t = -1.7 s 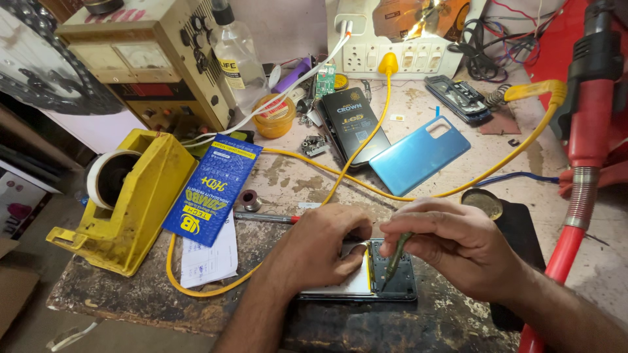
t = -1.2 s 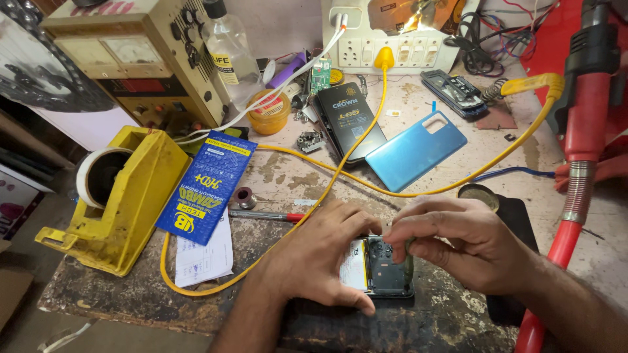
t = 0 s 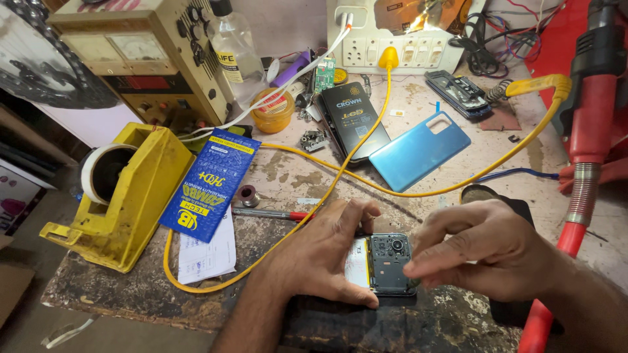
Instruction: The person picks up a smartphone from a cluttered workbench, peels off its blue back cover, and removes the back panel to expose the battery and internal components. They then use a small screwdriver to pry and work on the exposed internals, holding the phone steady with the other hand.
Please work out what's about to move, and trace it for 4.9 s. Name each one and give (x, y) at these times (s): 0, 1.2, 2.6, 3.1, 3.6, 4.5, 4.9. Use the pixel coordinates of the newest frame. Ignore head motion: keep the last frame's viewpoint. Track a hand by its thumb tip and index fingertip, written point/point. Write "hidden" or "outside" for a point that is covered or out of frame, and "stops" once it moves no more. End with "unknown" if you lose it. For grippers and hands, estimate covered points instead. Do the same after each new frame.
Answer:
smartphone with exposed battery: (356, 265) (356, 264) (341, 261) (357, 271) (357, 271) (357, 271) (357, 265)
small green screwdriver: (415, 277) hidden (422, 209) (422, 201) (419, 208) (400, 212) (420, 232)
left hand: (372, 307)/(374, 209) (373, 306)/(376, 212) (401, 291)/(392, 290) (373, 244)/(370, 234) (369, 223)/(369, 216) (361, 225)/(381, 166) (378, 290)/(370, 186)
right hand: (427, 291)/(414, 273) (438, 288)/(417, 281) (440, 190)/(424, 174) (436, 185)/(421, 167) (432, 189)/(416, 166) (415, 200)/(410, 180) (425, 212)/(414, 194)

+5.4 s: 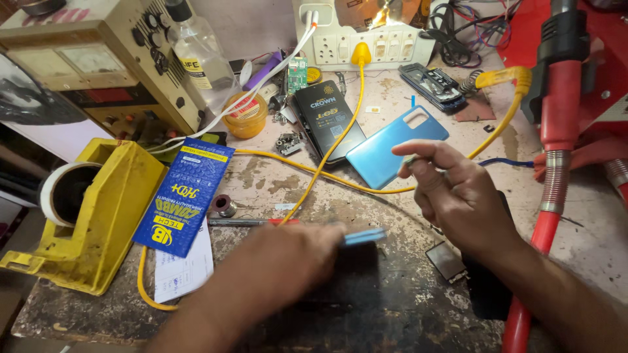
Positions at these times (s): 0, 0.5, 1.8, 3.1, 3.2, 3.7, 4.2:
smartphone with exposed battery: (339, 240) (336, 218) (323, 270) (375, 269) (376, 269) (345, 258) (299, 253)
small green screwdriver: (411, 162) (396, 161) (396, 214) (402, 240) (404, 237) (396, 206) (412, 208)
left hand: (326, 253)/(331, 240) (325, 185)/(324, 181) (303, 257)/(348, 214) (404, 293)/(333, 191) (406, 293)/(335, 189) (356, 258)/(326, 191) (302, 249)/(254, 190)
right hand: (414, 167)/(396, 153) (410, 183)/(388, 145) (381, 217)/(369, 190) (373, 236)/(375, 223) (372, 233)/(373, 219) (379, 219)/(384, 205) (391, 226)/(393, 216)

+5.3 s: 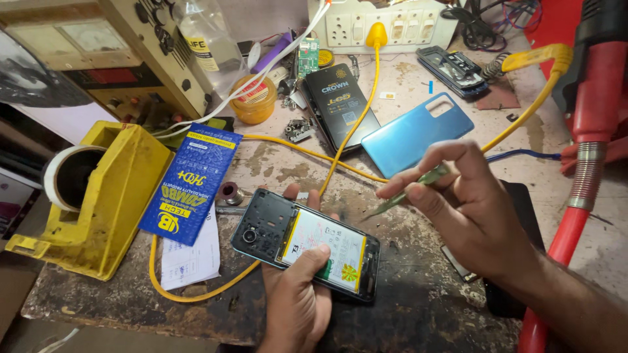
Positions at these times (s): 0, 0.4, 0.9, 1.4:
small green screwdriver: (407, 191) (403, 199) (403, 211) (414, 224)
left hand: (325, 253)/(278, 193) (324, 249)/(288, 196) (324, 250)/(289, 199) (335, 252)/(296, 195)
right hand: (415, 192)/(420, 168) (400, 193)/(415, 165) (395, 212)/(410, 191) (410, 242)/(426, 219)

